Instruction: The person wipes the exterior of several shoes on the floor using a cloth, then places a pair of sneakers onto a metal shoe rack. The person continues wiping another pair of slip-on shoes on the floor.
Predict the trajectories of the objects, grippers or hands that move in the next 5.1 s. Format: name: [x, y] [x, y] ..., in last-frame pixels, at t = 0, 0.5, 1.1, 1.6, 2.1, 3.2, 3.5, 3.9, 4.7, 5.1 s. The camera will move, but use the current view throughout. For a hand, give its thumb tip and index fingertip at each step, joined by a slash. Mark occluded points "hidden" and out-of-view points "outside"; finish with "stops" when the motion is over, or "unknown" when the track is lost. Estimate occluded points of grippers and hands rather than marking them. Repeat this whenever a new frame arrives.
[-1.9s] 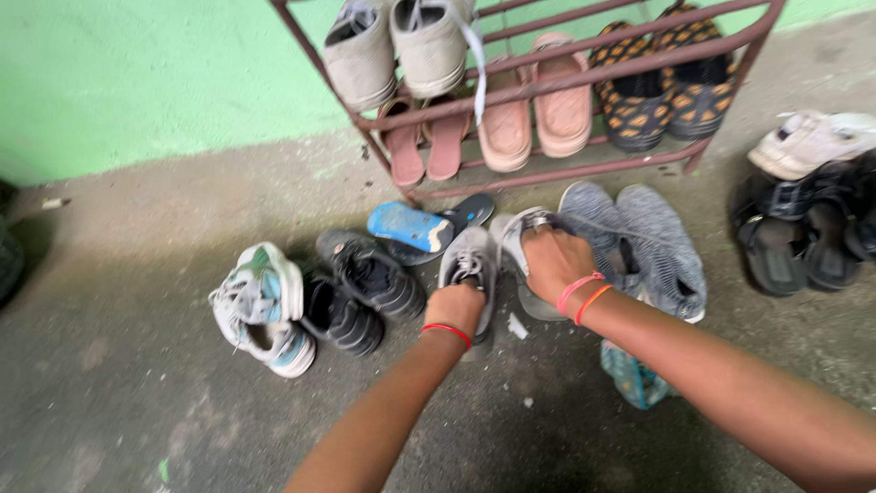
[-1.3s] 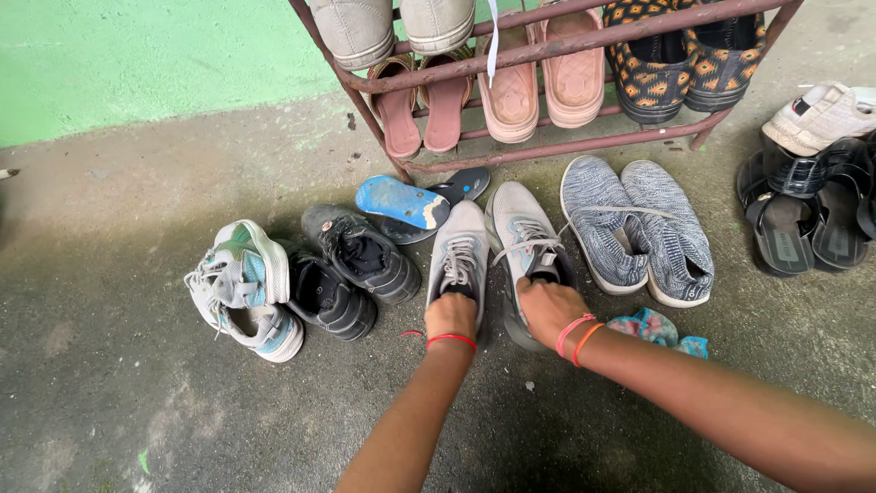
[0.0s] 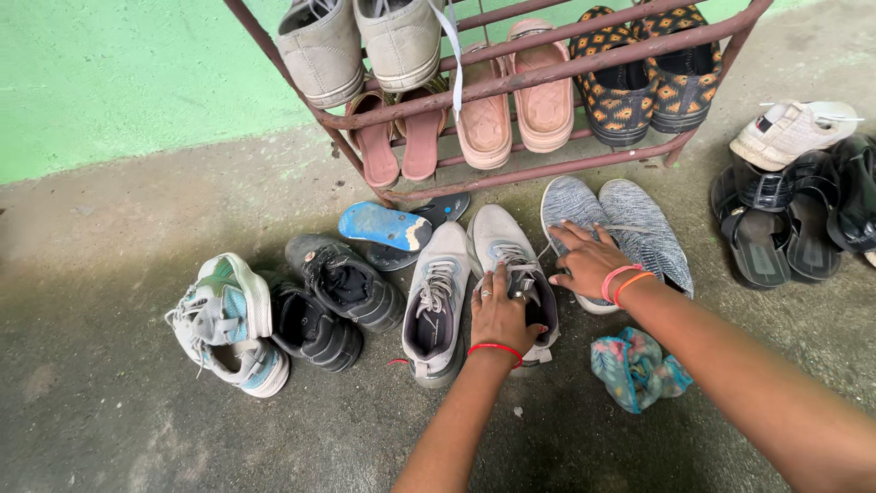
light grey lace-up sneaker: [515, 271] [515, 271] [515, 271] [515, 271] [515, 271] [500, 296] [518, 336] [520, 336] [515, 323] [521, 335]
blue multicoloured cloth: [637, 370] [637, 370] [637, 370] [629, 383] [553, 298] [568, 284] [579, 306] [581, 323] [562, 257] [522, 277]
left hand: [541, 333]/[526, 303] [531, 331]/[523, 295] [517, 317]/[511, 302] [520, 287]/[538, 241] [511, 299]/[518, 273] [494, 305]/[486, 305] [509, 323]/[506, 320] [487, 302]/[483, 287] [554, 364]/[531, 301] [545, 368]/[526, 306]
right hand: [554, 284]/[564, 275] [546, 244]/[563, 248] [544, 263]/[553, 263] [622, 374]/[581, 333] [554, 271]/[547, 235] [572, 247]/[566, 246] [567, 274]/[562, 285] [562, 299]/[558, 305] [563, 220]/[566, 211] [543, 310]/[538, 271]

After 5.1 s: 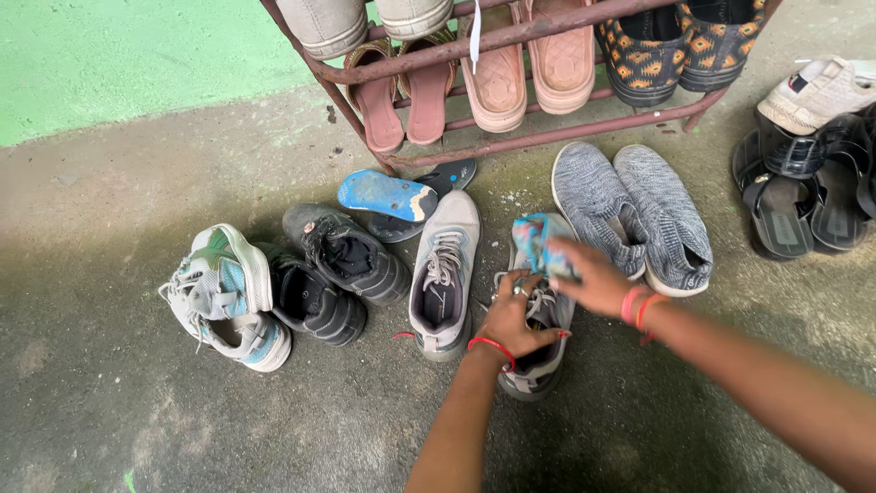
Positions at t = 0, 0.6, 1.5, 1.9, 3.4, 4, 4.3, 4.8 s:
blue multicoloured cloth: [542, 246] [590, 217] [538, 215] [512, 256] [578, 290] [586, 315] [569, 261] [576, 301]
left hand: [559, 341]/[539, 276] [508, 313]/[517, 272] [506, 313]/[508, 272] [503, 310]/[506, 271] [521, 310]/[511, 274] [505, 306]/[504, 275] [499, 306]/[500, 275] [508, 304]/[505, 274]
right hand: [556, 280]/[551, 240] [606, 232]/[593, 216] [567, 237]/[546, 223] [563, 272]/[527, 257] [583, 290]/[559, 272] [588, 306]/[556, 294] [583, 257]/[547, 233] [576, 297]/[549, 275]

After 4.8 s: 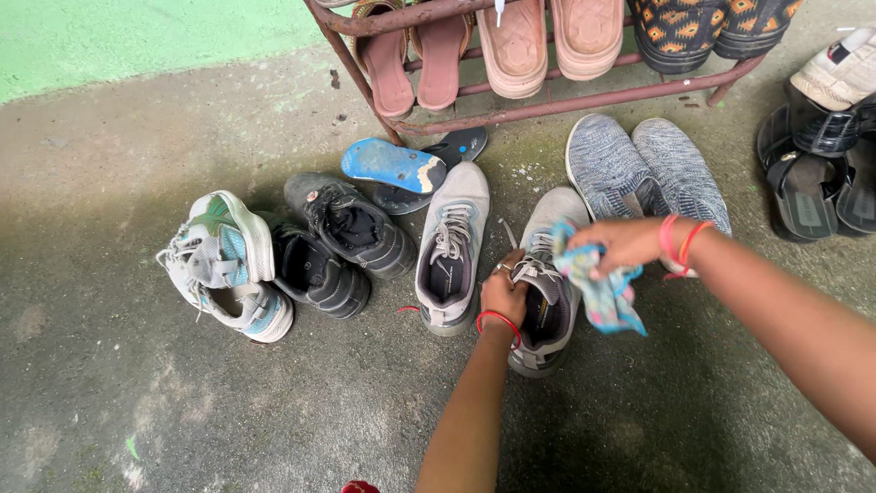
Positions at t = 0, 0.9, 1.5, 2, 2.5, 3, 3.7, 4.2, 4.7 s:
light grey lace-up sneaker: [547, 279] [551, 285] [548, 274] [550, 275] [547, 258] [549, 272] [540, 264] [541, 261] [548, 243]
blue multicoloured cloth: [595, 281] [545, 235] [570, 184] [573, 200] [595, 218] [567, 228] [546, 194] [552, 189] [535, 272]
left hand: [523, 282]/[522, 251] [524, 285]/[523, 251] [522, 285]/[521, 250] [525, 288]/[512, 277] [524, 286]/[521, 270] [549, 307]/[517, 276] [548, 299]/[485, 252] stops
right hand: [596, 277]/[567, 253] [578, 265]/[534, 249] [586, 231]/[559, 210] [592, 249]/[565, 223] [601, 218]/[589, 189] [572, 260]/[562, 235] [569, 232]/[542, 214] [579, 222]/[549, 203] [555, 303]/[531, 286]

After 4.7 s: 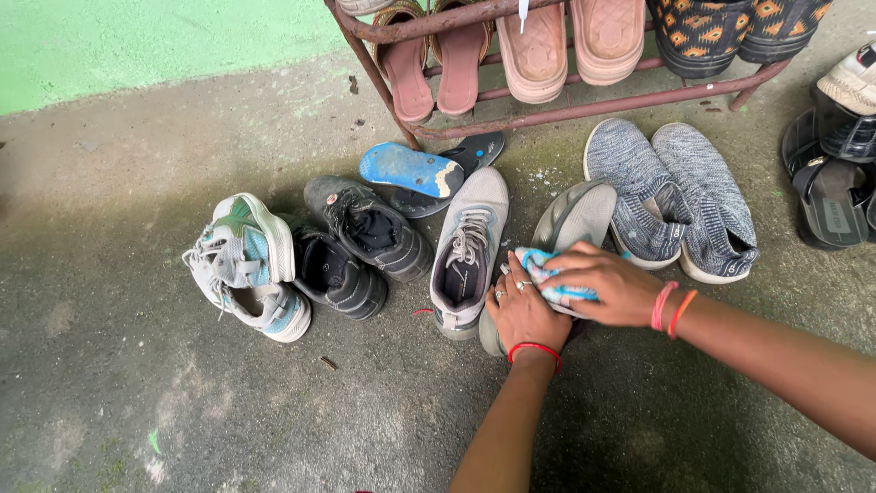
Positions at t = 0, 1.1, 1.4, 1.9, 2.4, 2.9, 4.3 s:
light grey lace-up sneaker: [563, 246] [551, 264] [557, 263] [554, 264] stops
blue multicoloured cloth: [550, 275] [567, 191] [537, 251] [569, 195] [564, 196] [563, 227] [554, 236]
right hand: [570, 307]/[545, 290] [581, 228]/[564, 207] [567, 283]/[542, 263] [572, 237]/[564, 214] [586, 238]/[560, 216] [586, 267]/[556, 244] [581, 268]/[558, 251]

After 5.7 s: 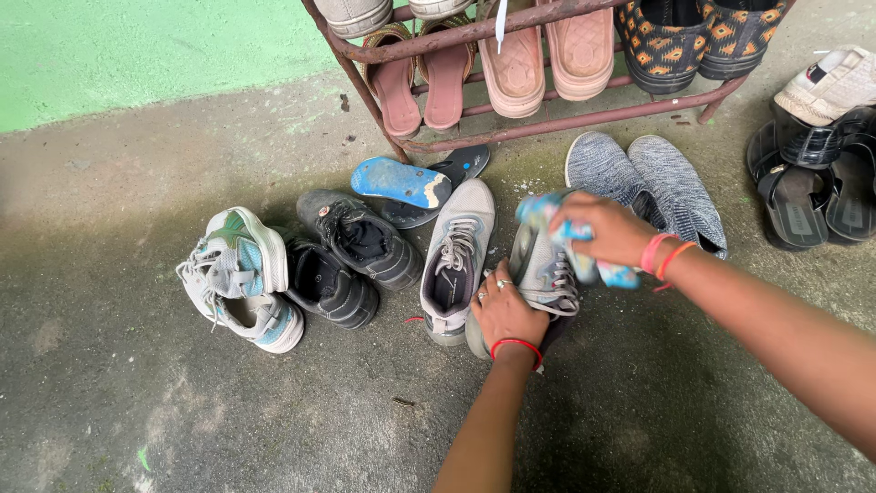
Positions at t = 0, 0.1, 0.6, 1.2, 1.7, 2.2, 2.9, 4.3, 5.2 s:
light grey lace-up sneaker: [542, 273] [541, 270] [536, 270] [554, 283] stops
blue multicoloured cloth: [564, 230] [565, 222] [590, 263] [552, 241] [546, 242] [542, 247] [544, 246] [596, 259] [569, 257]
left hand: [539, 306]/[502, 261] [538, 305]/[500, 260] [522, 300]/[510, 269] [539, 283]/[523, 287] [534, 279]/[536, 278] [535, 291]/[531, 265] [537, 292]/[530, 265] [558, 288]/[535, 269] [559, 287]/[535, 268]
right hand: [571, 251]/[555, 238] [572, 247]/[557, 228] [586, 263]/[566, 253] [571, 266]/[554, 249] [569, 268]/[553, 254] [566, 272]/[551, 256] [568, 270]/[551, 255] [594, 254]/[574, 235] [588, 271]/[556, 237]

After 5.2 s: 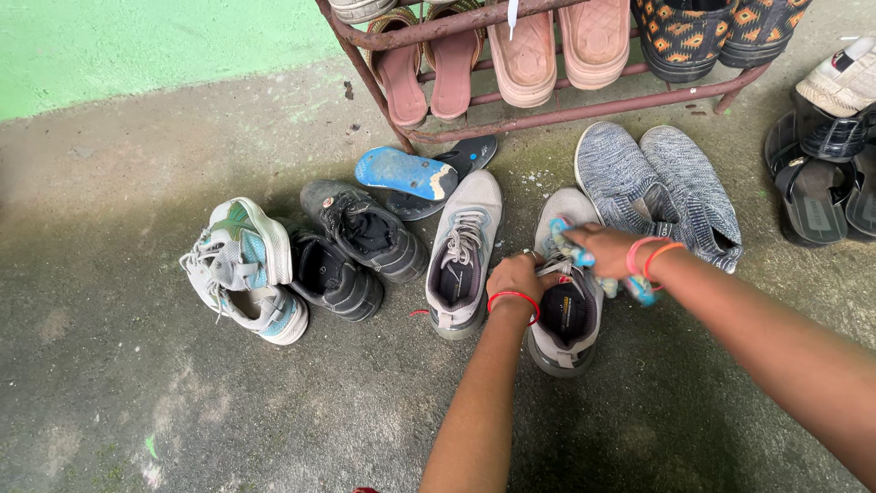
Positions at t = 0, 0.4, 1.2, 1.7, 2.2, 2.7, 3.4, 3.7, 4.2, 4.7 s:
blue multicoloured cloth: [578, 252] [635, 291] [600, 270] [577, 381] [615, 262] [584, 200] [563, 197] [536, 197] [462, 222] [474, 185]
left hand: [567, 282]/[542, 262] [566, 286]/[542, 263] [545, 261]/[529, 260] [547, 260]/[537, 254] [549, 252]/[537, 232] [477, 249]/[442, 258] [469, 242]/[462, 251] [472, 242]/[463, 246] [478, 256]/[462, 245] [480, 256]/[465, 243]
right hand: [597, 266]/[564, 231] [618, 270]/[599, 256] [600, 276]/[589, 247] [590, 394]/[565, 372] [614, 250]/[609, 221] [593, 182]/[594, 150] [574, 176]/[595, 136] [537, 191]/[560, 140] [493, 241]/[462, 228] [502, 204]/[484, 191]

